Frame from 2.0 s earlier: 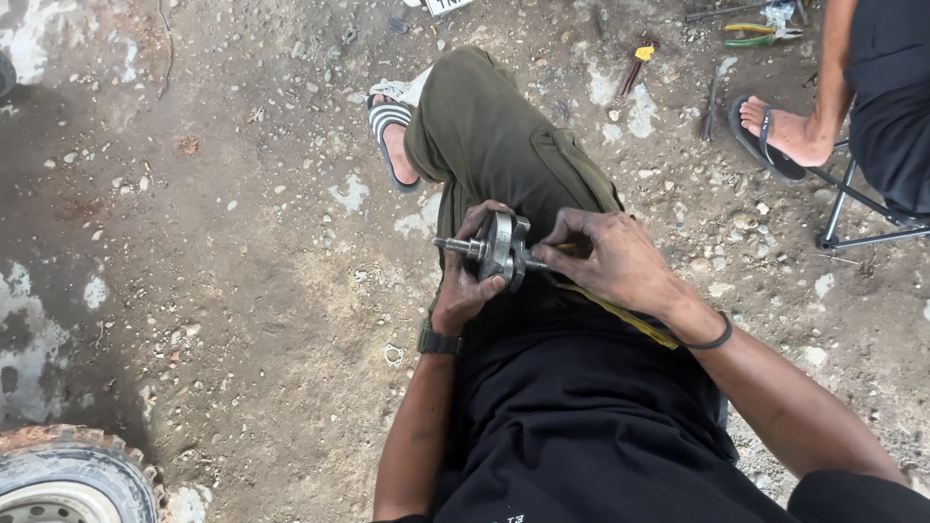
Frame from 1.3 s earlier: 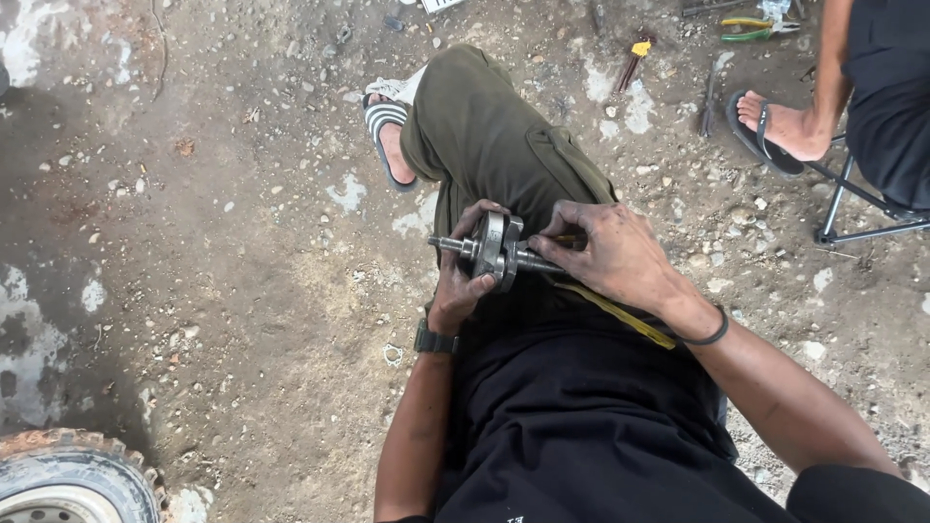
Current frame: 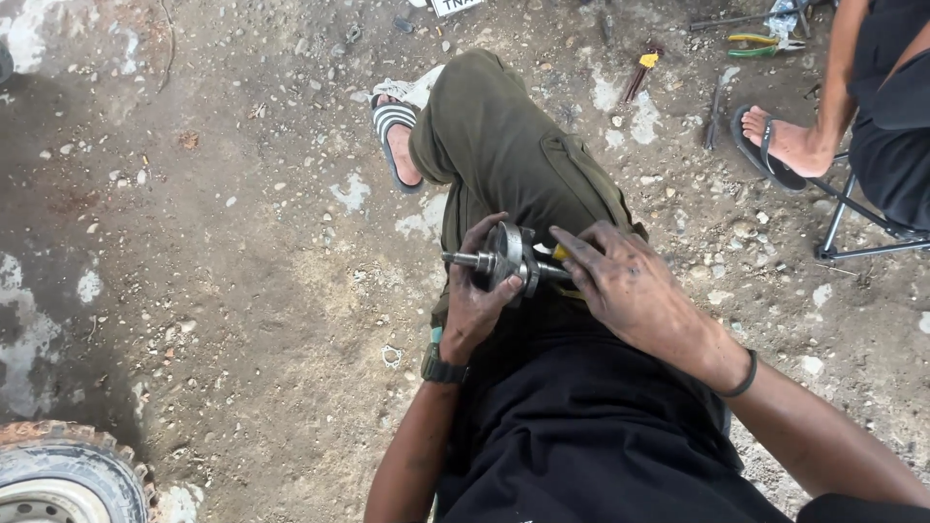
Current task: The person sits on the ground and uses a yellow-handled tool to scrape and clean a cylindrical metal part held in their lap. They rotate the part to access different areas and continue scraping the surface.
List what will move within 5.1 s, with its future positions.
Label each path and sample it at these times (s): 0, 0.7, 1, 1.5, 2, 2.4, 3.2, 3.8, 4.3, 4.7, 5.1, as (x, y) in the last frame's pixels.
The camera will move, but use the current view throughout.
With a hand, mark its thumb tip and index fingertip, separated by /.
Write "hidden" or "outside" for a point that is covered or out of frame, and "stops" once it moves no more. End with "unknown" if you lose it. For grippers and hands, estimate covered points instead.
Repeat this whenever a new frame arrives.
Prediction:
right hand: (569, 265)/(550, 234) (548, 258)/(534, 235) (545, 255)/(533, 230) (552, 248)/(544, 227) (548, 246)/(540, 228) (542, 245)/(538, 229) stops

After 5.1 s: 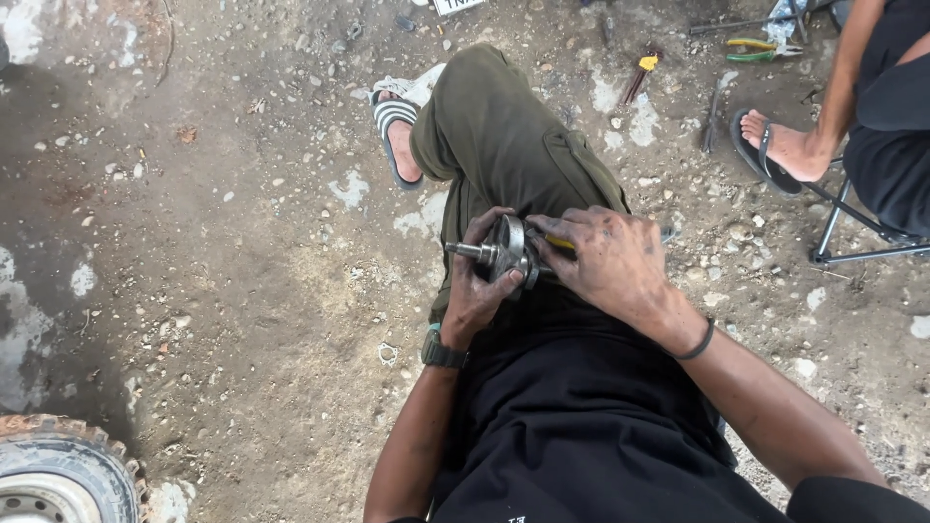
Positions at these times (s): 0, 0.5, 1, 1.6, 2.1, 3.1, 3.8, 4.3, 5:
metal crankshaft with connecting rod: (510, 254) (511, 255) (501, 253) (495, 239) (504, 247) (485, 264) (492, 265) (497, 266) (495, 247)
yellow-handled utility knife: (562, 243) (587, 238) (654, 241) (597, 256) (567, 266) (536, 273) (537, 268) (552, 249) (557, 258)
left hand: (526, 276)/(512, 207) (520, 278)/(508, 206) (512, 282)/(493, 205) (533, 262)/(486, 184) (532, 278)/(498, 211) (517, 281)/(468, 224) (524, 287)/(475, 226) (518, 289)/(476, 222) (484, 243)/(483, 208)
right hand: (537, 238)/(535, 220) (567, 241)/(574, 169) (622, 231)/(611, 251) (564, 264)/(542, 210) (545, 279)/(557, 258) (517, 279)/(509, 254) (525, 273)/(518, 254) (530, 252)/(535, 241) (539, 269)/(538, 254)

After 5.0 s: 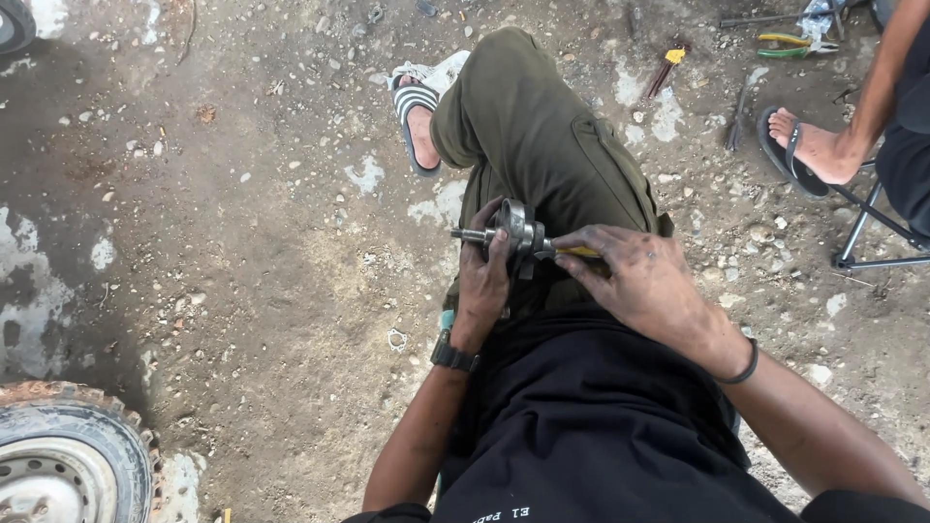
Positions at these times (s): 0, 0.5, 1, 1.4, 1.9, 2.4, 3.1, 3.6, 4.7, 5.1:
metal crankshaft with connecting rod: (516, 238) (518, 234) (522, 227) (522, 220) (525, 221) (535, 240) (536, 252) stops
yellow-handled utility knife: (580, 251) (575, 259) (579, 263) (534, 303) (681, 197) (632, 160) (600, 247) (601, 241) (600, 237) (602, 232)
left hand: (505, 233)/(504, 198) (506, 219)/(507, 194) (516, 210)/(514, 192) (482, 202)/(501, 184) (484, 189)/(519, 200) (482, 203)/(523, 222) (552, 274)/(520, 241) (557, 280)/(523, 246) stops
right hand: (560, 262)/(560, 247) (554, 264)/(562, 256) (560, 272)/(554, 252) (514, 328)/(511, 282) (643, 193)/(636, 165) (609, 176)/(605, 155) (588, 261)/(581, 218) (589, 247)/(586, 225) (586, 246)/(590, 225) (589, 237)/(593, 220)

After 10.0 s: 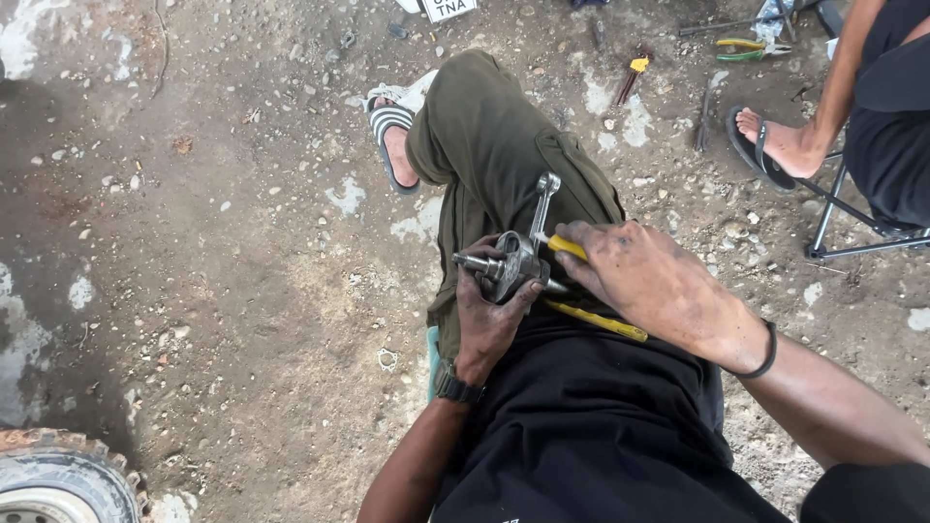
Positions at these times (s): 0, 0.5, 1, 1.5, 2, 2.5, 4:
yellow-handled utility knife: (568, 247) (568, 258) (577, 203) (585, 190) (578, 185) (580, 179) (585, 221)
right hand: (560, 262)/(565, 242) (559, 268)/(564, 245) (579, 211)/(578, 199) (574, 206)/(584, 191) (572, 189)/(582, 180) (568, 183)/(575, 175) (562, 233)/(559, 224)

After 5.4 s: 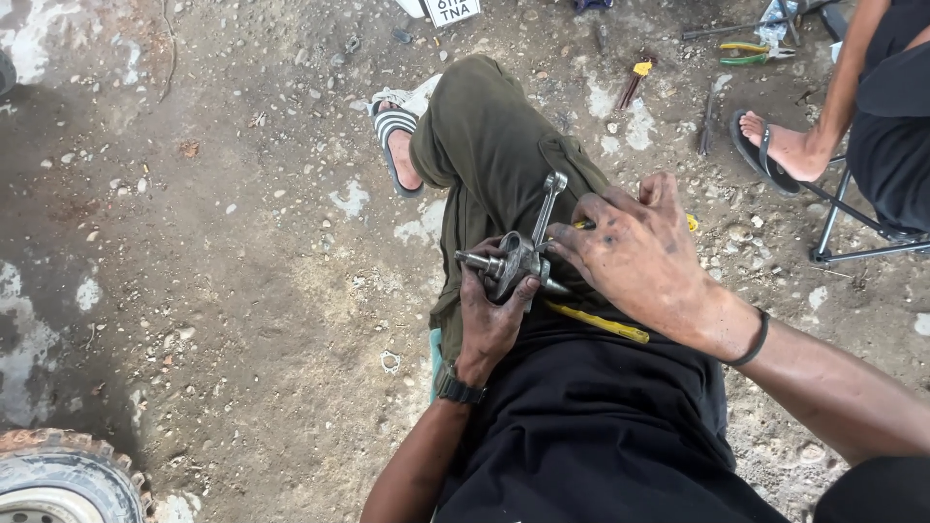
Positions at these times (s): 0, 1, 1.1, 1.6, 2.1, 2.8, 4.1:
metal crankshaft with connecting rod: (517, 269) (517, 265) (518, 265) (557, 278) (574, 282) (577, 283) (518, 263)
yellow-handled utility knife: (587, 225) (587, 217) (585, 222) (626, 237) (622, 246) (633, 253) (589, 309)
left hand: (534, 277)/(500, 256) (534, 275)/(500, 252) (538, 278)/(501, 251) (594, 311)/(546, 252) (585, 326)/(571, 225) (598, 337)/(569, 241) (545, 277)/(484, 237)
right hand: (559, 239)/(559, 232) (571, 230)/(578, 214) (573, 229)/(575, 214) (602, 236)/(595, 220) (604, 273)/(592, 226) (610, 263)/(596, 239) (581, 321)/(568, 289)

